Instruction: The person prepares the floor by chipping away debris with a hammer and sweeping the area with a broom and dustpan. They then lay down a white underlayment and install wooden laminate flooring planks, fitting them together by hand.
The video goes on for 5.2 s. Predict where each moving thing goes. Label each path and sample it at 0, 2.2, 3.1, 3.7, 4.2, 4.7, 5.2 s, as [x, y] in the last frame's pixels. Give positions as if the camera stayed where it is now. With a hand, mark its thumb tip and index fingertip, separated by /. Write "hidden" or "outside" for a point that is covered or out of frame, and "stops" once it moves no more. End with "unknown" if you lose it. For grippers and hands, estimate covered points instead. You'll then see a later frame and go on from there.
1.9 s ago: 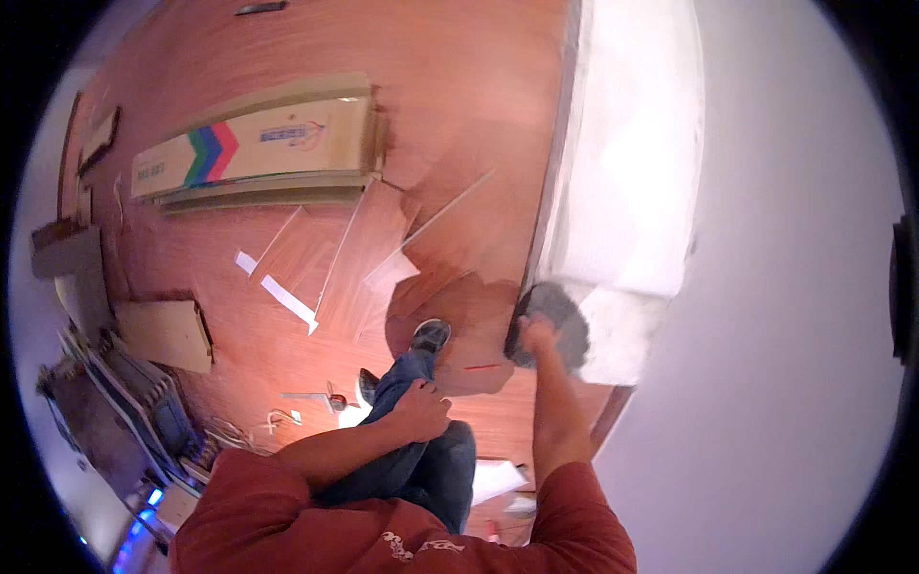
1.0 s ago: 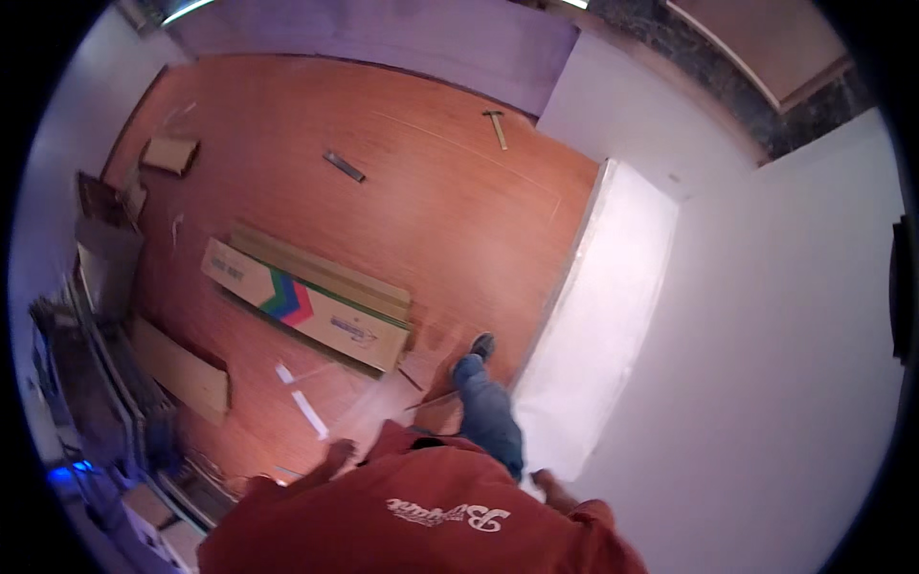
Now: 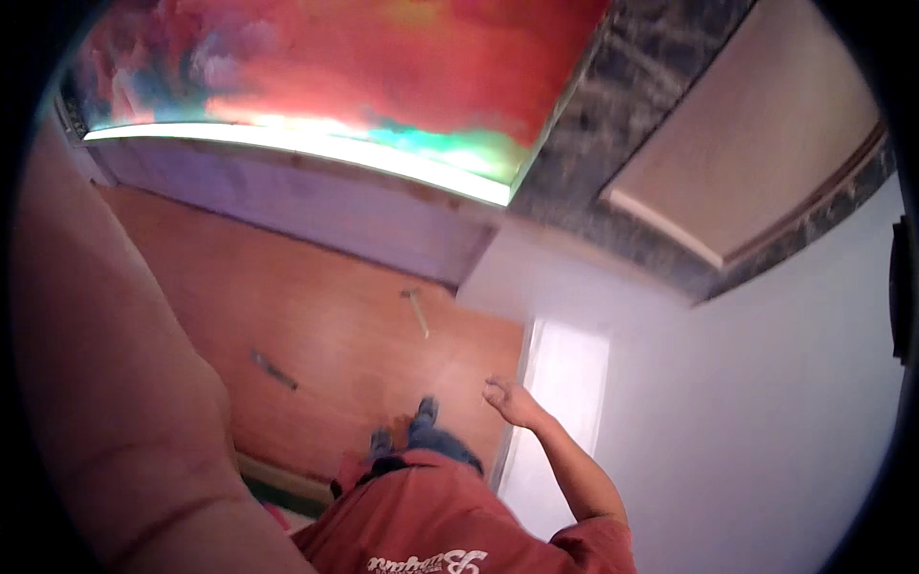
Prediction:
claw hammer with yellow handle: [418, 311] [418, 311] [411, 319] [456, 328] [481, 449] outside outside
left hand: [334, 277]/[348, 186] [544, 121]/[563, 114] [423, 332]/[423, 337] [443, 327]/[431, 318] [452, 448]/[443, 435] outside outside
right hand: [484, 394]/[488, 381] [591, 221]/[623, 206] [344, 416]/[353, 452] [343, 463]/[335, 457] [299, 529]/[294, 518] outside outside

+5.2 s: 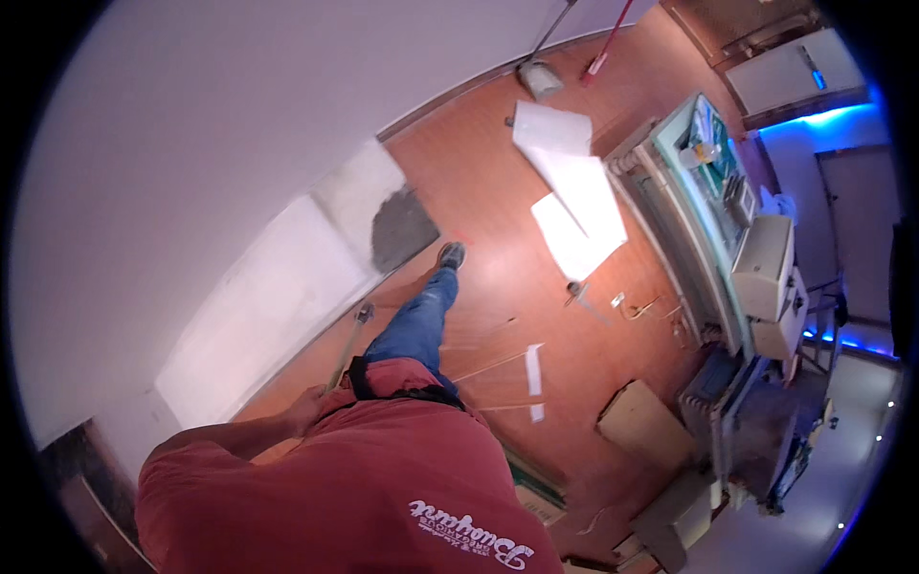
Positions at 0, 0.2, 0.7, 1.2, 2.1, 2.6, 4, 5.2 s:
claw hammer with yellow handle: [343, 359] [412, 271] [507, 256] [532, 227] [410, 227] [402, 246] [400, 248] [398, 229]
left hand: [341, 388]/[350, 397] [403, 306]/[395, 312] [508, 285]/[490, 290] [548, 255]/[537, 260] [366, 265]/[363, 259] [366, 269]/[367, 261] [364, 269]/[365, 261] [362, 256]/[362, 247]
right hand: [496, 445]/[492, 449] [540, 434]/[537, 442] [575, 277]/[579, 281] [562, 221]/[560, 229] [413, 234]/[417, 233] [403, 251]/[405, 249] [399, 254]/[403, 251] [396, 236]/[400, 235]

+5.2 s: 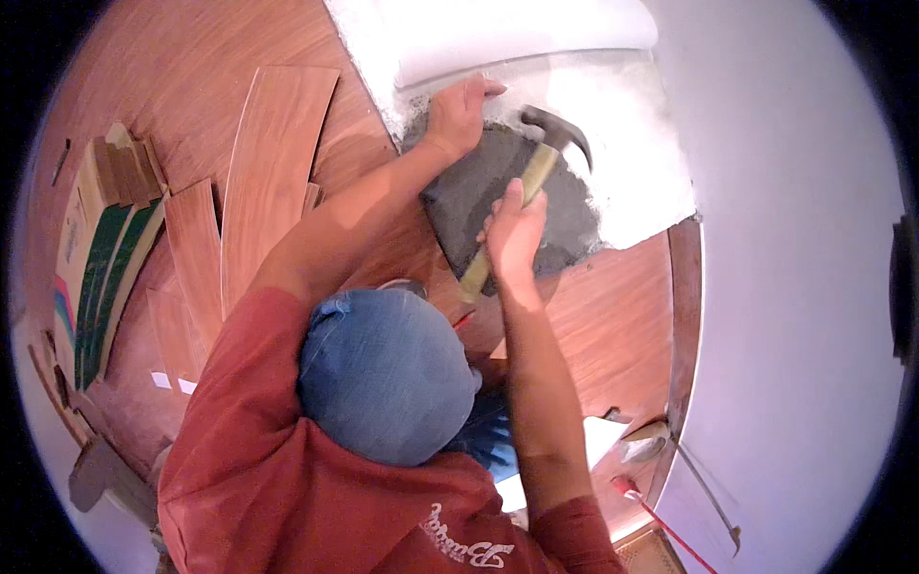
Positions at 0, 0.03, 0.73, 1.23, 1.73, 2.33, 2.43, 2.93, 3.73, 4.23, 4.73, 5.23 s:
claw hammer with yellow handle: [523, 191] [526, 192] [554, 215] [544, 204] [544, 214] [551, 217] [563, 225] [547, 216] [560, 234] [563, 234] [555, 229] [567, 250]
left hand: [481, 79]/[501, 89] [482, 79]/[502, 89] [538, 103]/[547, 115] [544, 111]/[551, 120] [565, 124]/[568, 130] [565, 126]/[570, 135] [563, 124]/[569, 135] [558, 114]/[565, 127] [565, 124]/[569, 133] [577, 139]/[580, 149] [577, 137]/[581, 145] [589, 154]/[589, 161]
right hand: [509, 182]/[507, 194] [510, 183]/[506, 194] [537, 203]/[532, 212] [535, 202]/[532, 210] [542, 208]/[537, 218] [542, 215]/[537, 226] [547, 217]/[541, 227] [537, 215]/[535, 224] [551, 222]/[543, 232] [554, 229]/[549, 238] [547, 228]/[543, 234] [558, 245]/[555, 248]

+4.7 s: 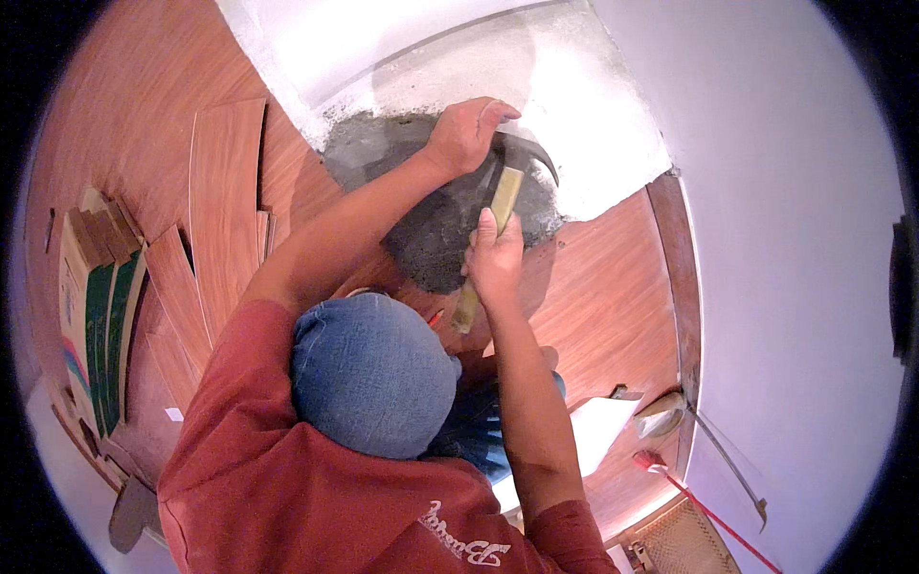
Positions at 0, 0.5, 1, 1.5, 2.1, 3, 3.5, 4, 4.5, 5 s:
claw hammer with yellow handle: [500, 211] [519, 231] [536, 229] [509, 213] [522, 238] [537, 265] [521, 246] [504, 237] [532, 263] [514, 252]
left hand: [499, 107]/[512, 115] [520, 123]/[527, 130] [520, 127]/[525, 132] [509, 114]/[523, 124] [525, 129]/[528, 134] [540, 144]/[545, 150] [535, 140]/[546, 147] [533, 133]/[544, 144] [537, 146]/[545, 152] [544, 154]/[549, 160]
right hand: [490, 212]/[489, 219] [506, 228]/[506, 230] [519, 219]/[515, 227] [500, 216]/[497, 225] [518, 229]/[518, 236] [523, 250]/[520, 255] [513, 239]/[509, 244] [500, 230]/[500, 237] [520, 255]/[514, 257] [506, 245]/[507, 249]

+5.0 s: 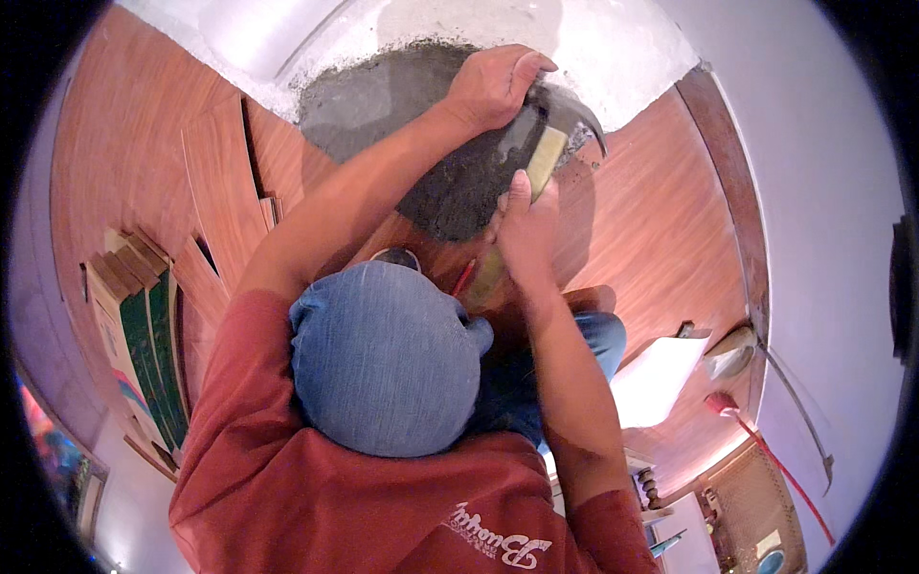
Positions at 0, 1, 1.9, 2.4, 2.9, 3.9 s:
claw hammer with yellow handle: [534, 179] [553, 208] [553, 209] [555, 203] [536, 191] [527, 193]
left hand: [537, 59]/[549, 67] [532, 76]/[544, 83] [532, 76]/[544, 83] [530, 74]/[542, 82] [527, 73]/[541, 79] [497, 24]/[531, 42]
right hand: [522, 172]/[525, 177] [532, 195]/[527, 201] [538, 197]/[535, 203] [542, 191]/[539, 199] [529, 186]/[528, 194] [512, 176]/[513, 167]

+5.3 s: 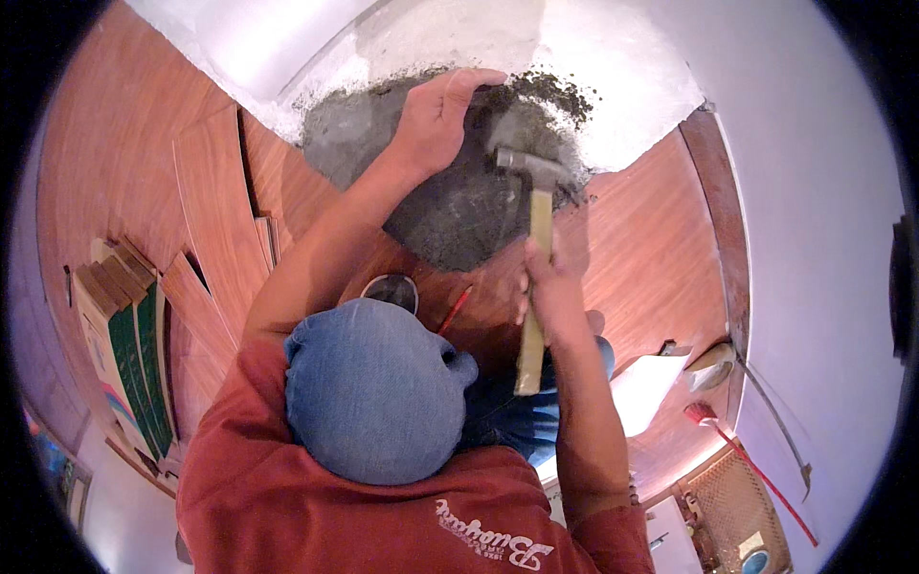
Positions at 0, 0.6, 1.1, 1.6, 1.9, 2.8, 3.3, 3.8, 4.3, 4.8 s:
claw hammer with yellow handle: [540, 251] [550, 210] [545, 234] [558, 225] [575, 241] [546, 249] [583, 253] [637, 316] [654, 310] [636, 305]
long white underlayment sheet: [244, 40] [244, 40] [244, 40] [244, 40] [244, 40] [244, 40] [244, 40] hidden outside outside
left hand: [462, 74]/[493, 79] [442, 94]/[472, 98] [430, 97]/[451, 99] [459, 121]/[467, 120] [463, 146]/[472, 118] [543, 133]/[555, 91] outside unknown
right hand: [529, 237]/[524, 229] [542, 183]/[541, 174] [534, 219]/[537, 205] [556, 192]/[550, 195] [567, 219]/[560, 226] [526, 236]/[535, 237] [558, 262]/[578, 237] [624, 318]/[634, 322] [641, 307]/[652, 314] [633, 296]/[639, 298]

